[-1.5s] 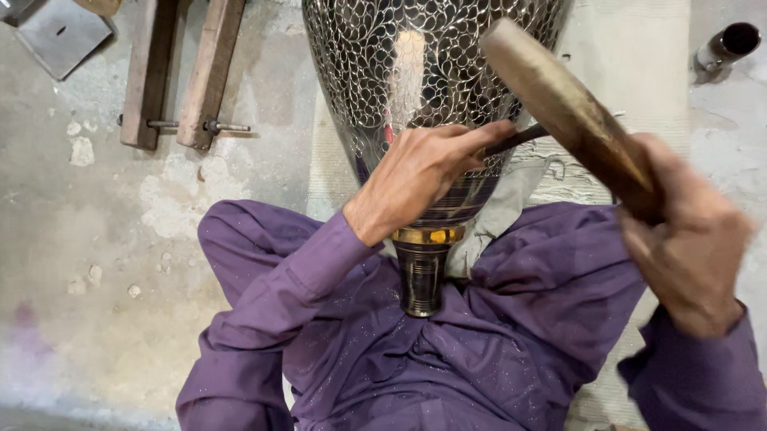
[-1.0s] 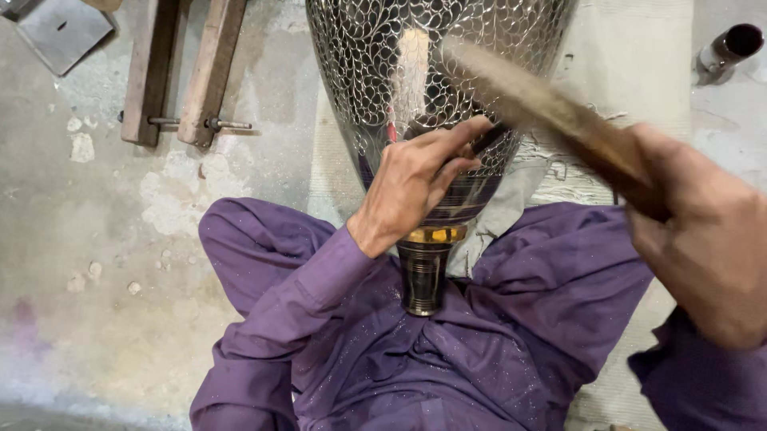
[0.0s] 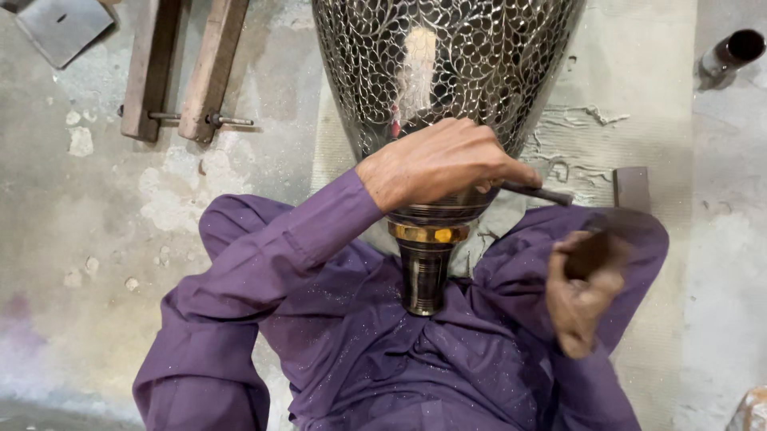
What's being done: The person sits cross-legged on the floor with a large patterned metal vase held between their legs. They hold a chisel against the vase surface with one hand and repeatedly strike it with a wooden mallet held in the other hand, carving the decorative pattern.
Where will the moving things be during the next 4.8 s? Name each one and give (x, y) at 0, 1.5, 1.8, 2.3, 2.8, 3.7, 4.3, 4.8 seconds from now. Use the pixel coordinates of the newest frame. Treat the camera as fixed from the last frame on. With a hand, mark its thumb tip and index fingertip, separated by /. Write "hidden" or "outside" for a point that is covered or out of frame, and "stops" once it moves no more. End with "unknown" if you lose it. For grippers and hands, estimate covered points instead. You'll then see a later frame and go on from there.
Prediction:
wooden mallet stick: (603, 243) (685, 220) (603, 157) (655, 148) (712, 223) (623, 192) (680, 232) (659, 185)
dark metal chisel: (527, 190) (531, 166) (524, 150) (485, 138) (522, 160) (532, 167) (527, 181) (525, 170)
left hand: (499, 169)/(543, 171) (495, 160)/(540, 146) (466, 156)/(518, 132) (471, 161)/(482, 112) (481, 172)/(524, 142) (488, 171)/(542, 146) (495, 165)/(548, 165) (486, 173)/(536, 151)
right hand: (557, 249)/(573, 245) (584, 232)/(605, 228) (579, 236)/(601, 219) (610, 188)/(647, 169) (616, 219)/(645, 216) (561, 252)/(585, 252) (582, 252)/(605, 252) (580, 239)/(608, 237)

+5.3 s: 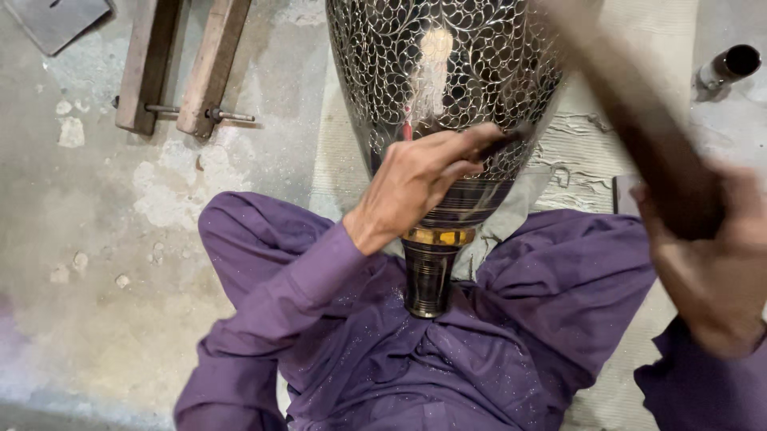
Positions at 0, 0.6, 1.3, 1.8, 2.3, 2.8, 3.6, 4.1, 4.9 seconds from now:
wooden mallet stick: (635, 114) (536, 117) (597, 123) (538, 140) (540, 144) (523, 147) (678, 134) (706, 187) (595, 194)
dark metal chisel: (497, 145) (447, 148) (498, 147) (459, 165) (455, 156) (451, 168) (508, 148) (536, 170) (503, 110)
left hand: (474, 162)/(498, 125) (451, 167)/(439, 127) (476, 171)/(498, 125) (464, 171)/(465, 139) (465, 170)/(452, 139) (466, 170)/(460, 146) (485, 172)/(510, 130) (499, 171)/(546, 148) (484, 146)/(512, 95)
right hand: (635, 195)/(676, 179) (649, 199)/(661, 141) (657, 193)/(674, 127) (647, 188)/(646, 124) (668, 195)/(644, 130) (651, 189)/(645, 129) (650, 183)/(690, 133) (601, 234)/(646, 214) (534, 264)/(560, 246)

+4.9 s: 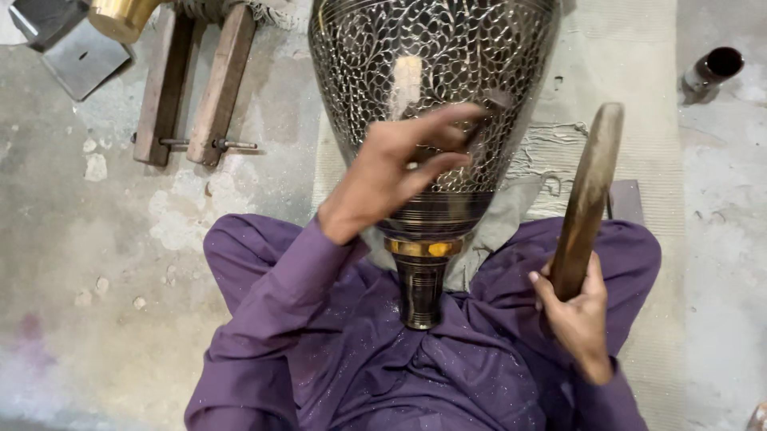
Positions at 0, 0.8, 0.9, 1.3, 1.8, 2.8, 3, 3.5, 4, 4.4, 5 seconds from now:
wooden mallet stick: (588, 201) (669, 169) (697, 186) (596, 167) (605, 213) (610, 224) (590, 211) (600, 178) (585, 137) (696, 77) (691, 113)
dark metal chisel: (477, 126) (494, 162) (492, 163) (502, 170) (513, 197) (519, 200) (520, 202) (513, 181) (500, 160) (459, 151) (504, 158)
left hand: (464, 160)/(482, 111) (469, 187)/(496, 144) (471, 186)/(497, 140) (476, 189)/(511, 152) (474, 186)/(518, 180) (482, 183)/(531, 182) (485, 183)/(534, 182) (477, 178)/(521, 164) (460, 169)/(494, 145) (450, 174)/(446, 132) (477, 176)/(505, 146)
right hand: (533, 274)/(558, 254) (573, 253)/(604, 251) (587, 247)/(622, 246) (589, 247)/(622, 243) (560, 270)/(589, 272) (557, 266)/(583, 272) (543, 266)/(565, 268) (580, 250)/(601, 243) (624, 224)/(648, 199) (655, 178)/(670, 155) (630, 229)/(683, 187)

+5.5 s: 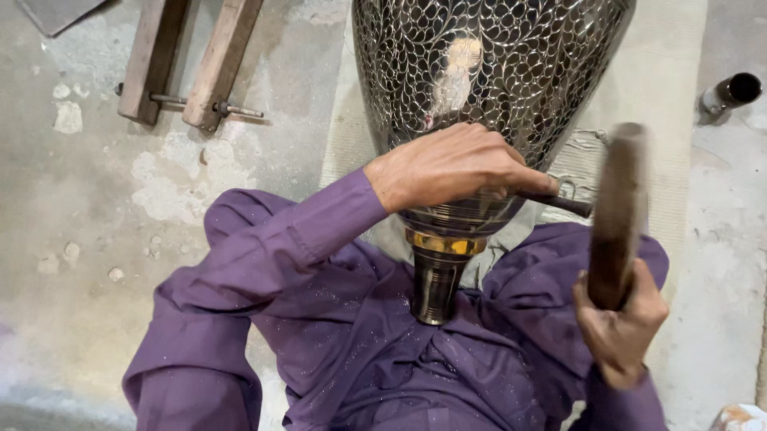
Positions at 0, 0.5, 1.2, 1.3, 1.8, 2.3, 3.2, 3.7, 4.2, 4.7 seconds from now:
wooden mallet stick: (617, 215) (599, 235) (663, 255) (674, 287) (683, 252) (725, 121) (693, 82) (593, 92) (639, 160) (613, 234)
dark metal chisel: (549, 200) (538, 210) (545, 209) (542, 212) (544, 200) (531, 149) (499, 136) (459, 145) (546, 166) (542, 202)
left hand: (508, 175)/(563, 182) (505, 186)/(552, 193) (511, 185)/(555, 194) (521, 188)/(563, 199) (509, 176)/(563, 181) (500, 168)/(536, 127) (484, 162)/(491, 118) (475, 166)/(459, 127) (506, 175)/(551, 152) (498, 173)/(557, 183)
right hand: (577, 276)/(601, 267) (556, 278)/(579, 270) (563, 275)/(588, 270) (568, 278)/(590, 274) (587, 273)/(611, 269) (664, 236)/(717, 202) (719, 177)/(701, 118) (680, 156)/(670, 123) (642, 231)/(682, 190) (592, 256)/(618, 252)

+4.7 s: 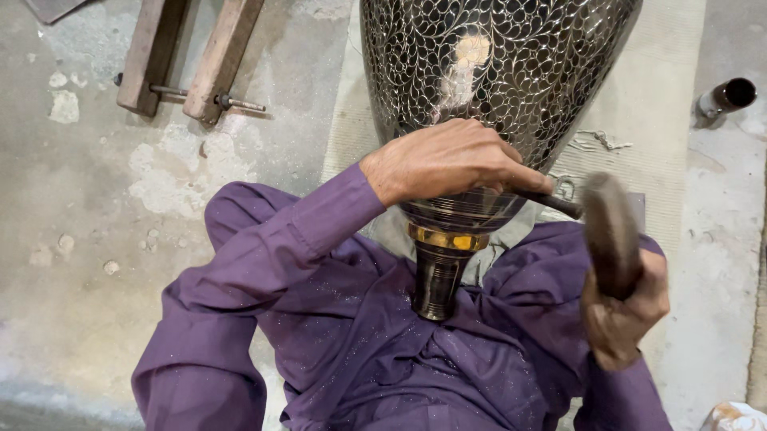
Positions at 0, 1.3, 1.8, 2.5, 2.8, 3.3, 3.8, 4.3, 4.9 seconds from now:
wooden mallet stick: (611, 233) (594, 91) (522, 117) (637, 145) (737, 159) (719, 246) (638, 178) (683, 190) (621, 254)
dark metal chisel: (544, 200) (484, 141) (451, 158) (532, 160) (539, 164) (544, 180) (536, 148) (550, 155) (555, 189)
left hand: (501, 171)/(559, 182) (476, 167)/(478, 125) (465, 173)/(449, 139) (499, 178)/(532, 147) (503, 180)/(541, 148) (501, 182)/(546, 164) (505, 156)/(544, 139) (509, 171)/(560, 144) (510, 161)/(562, 169)
right hand: (590, 255)/(616, 251) (681, 148)/(688, 88) (670, 145)/(621, 82) (671, 219)/(688, 171) (679, 217)/(718, 196) (655, 232)/(696, 219) (605, 243)/(634, 226) (585, 256)/(625, 230) (574, 263)/(600, 259)

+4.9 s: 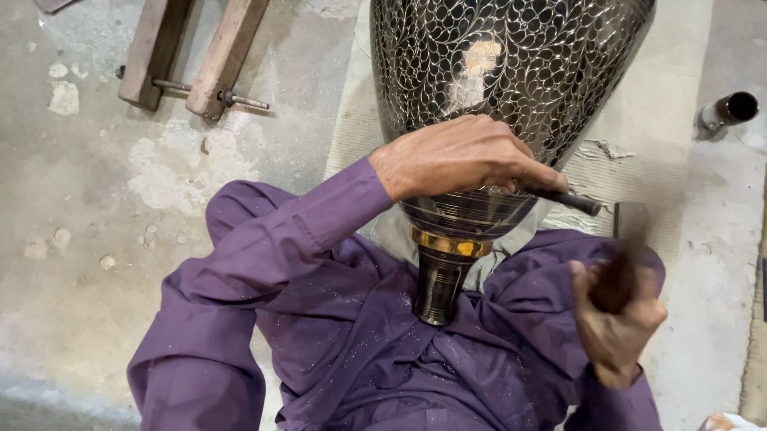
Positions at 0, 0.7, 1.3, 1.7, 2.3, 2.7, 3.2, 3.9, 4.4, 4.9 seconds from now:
wooden mallet stick: (621, 263) (596, 275) (652, 276) (689, 277) (724, 172) (625, 74) (570, 100) (525, 72) (600, 81) (631, 40)
dark metal chisel: (558, 198) (547, 215) (557, 207) (557, 201) (538, 136) (502, 124) (467, 132) (475, 133) (478, 120) (493, 121)
left hand: (514, 168)/(566, 177) (523, 186)/(565, 199) (522, 177)/(568, 188) (524, 179)/(573, 181) (507, 160)/(535, 121) (491, 150)/(499, 111) (482, 152)/(470, 118) (488, 154)/(475, 118) (483, 142)/(478, 110) (489, 150)/(489, 106)
right hand: (574, 271)/(600, 268) (560, 264)/(587, 257) (575, 271)/(602, 270) (600, 263)/(621, 261) (673, 216)/(707, 188) (721, 148)/(713, 82) (730, 124)/(668, 57) (700, 93)/(643, 34) (734, 121)/(698, 46) (735, 99)/(728, 30)

